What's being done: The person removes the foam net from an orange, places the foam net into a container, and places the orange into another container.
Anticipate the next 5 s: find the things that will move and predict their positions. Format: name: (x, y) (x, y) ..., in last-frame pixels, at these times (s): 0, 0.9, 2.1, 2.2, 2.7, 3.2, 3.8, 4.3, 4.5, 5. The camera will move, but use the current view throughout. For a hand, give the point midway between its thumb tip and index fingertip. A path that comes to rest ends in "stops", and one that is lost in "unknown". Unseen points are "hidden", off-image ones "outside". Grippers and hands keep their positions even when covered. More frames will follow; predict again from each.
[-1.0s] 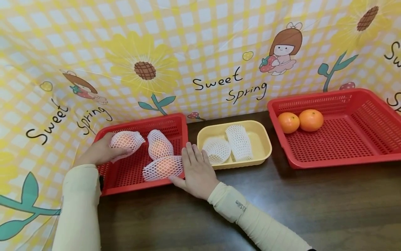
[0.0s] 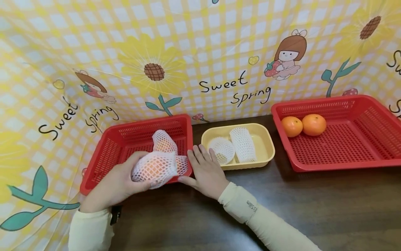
orange: (152, 169) (214, 200) (235, 184) (232, 192) (235, 227) (236, 233) (244, 229) (290, 161) (305, 142) (323, 130)
white foam net: (157, 169) (217, 198) (210, 173) (211, 155) (256, 129) (256, 140) (255, 140) (254, 137) (258, 142) (254, 145)
left hand: (149, 167) (206, 199) (198, 165) (199, 153) (246, 143) (258, 155) (255, 155) (255, 147) (264, 141) (291, 147)
right hand: (178, 164) (218, 193) (222, 181) (221, 188) (226, 225) (229, 232) (236, 227) (274, 157) (290, 136) (311, 124)

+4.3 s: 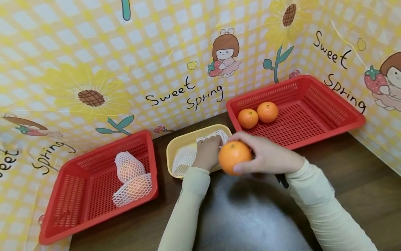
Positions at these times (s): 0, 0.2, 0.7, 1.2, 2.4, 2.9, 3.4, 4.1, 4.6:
orange: (235, 158) (248, 135) (268, 119) (257, 131) (257, 136) stops
white foam net: (214, 137) (215, 142) (212, 145) stops
orange: (136, 189) (136, 189) (136, 189) (136, 189) (136, 189) (136, 189) (136, 187) (136, 184) (136, 181)
white foam net: (132, 190) (132, 190) (132, 190) (132, 190) (132, 190) (132, 190) (135, 187) (138, 183) (138, 180)
left hand: (216, 147) (222, 139) (245, 141) unknown
right hand: (222, 157) (237, 131) (258, 115) (249, 128) (248, 132) (240, 123) (193, 144) (138, 178) unknown

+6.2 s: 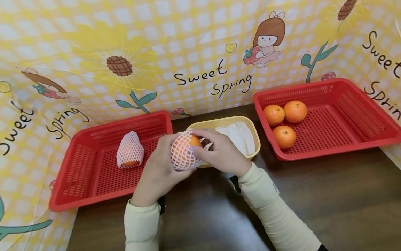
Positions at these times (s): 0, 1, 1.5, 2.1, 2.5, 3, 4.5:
orange: (186, 151) (281, 101) (308, 95) (315, 118) (308, 127) stops
white foam net: (185, 151) (201, 119) (207, 142) (213, 135) (209, 142) stops
left hand: (182, 153) (194, 132) (218, 149) (225, 141) (280, 152) (279, 155) (277, 156)
right hand: (185, 141) (275, 92) (304, 88) (303, 113) (300, 125) (297, 126) (278, 139)

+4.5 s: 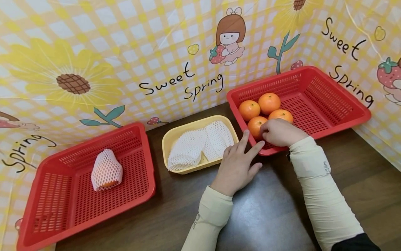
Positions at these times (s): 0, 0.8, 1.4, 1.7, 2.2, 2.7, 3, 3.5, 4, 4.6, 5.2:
orange: (107, 174) (107, 174) (107, 174) (107, 174) (108, 170) (108, 166) (107, 163) (113, 163) (153, 171) (162, 161) (177, 146)
white foam net: (107, 170) (107, 170) (107, 170) (107, 170) (110, 163) (110, 165) (110, 163) (117, 161) (154, 171) (161, 159) (165, 149)
left hand: (255, 153) (254, 153) (181, 158) (116, 155) (104, 170) (102, 164) (103, 162) (105, 159) (146, 167) (151, 159) (152, 153)
right hand: (254, 135) (274, 118) (257, 112) (202, 134) (129, 174) (131, 174) (131, 174) (133, 172) (157, 146) (168, 150) (170, 143)

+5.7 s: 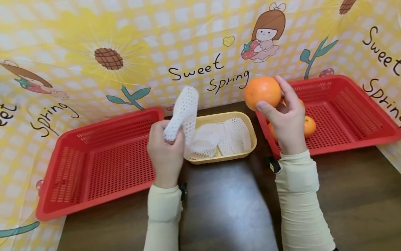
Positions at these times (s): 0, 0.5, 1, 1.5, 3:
orange: (263, 93) (287, 88) (360, 89) (352, 91) (315, 105)
white foam net: (184, 114) (227, 131) (227, 133) (224, 138) (224, 138)
left hand: (172, 126) (237, 136) (243, 146) (265, 143) (275, 156)
right hand: (257, 90) (283, 83) (356, 83) (347, 76) (304, 102)

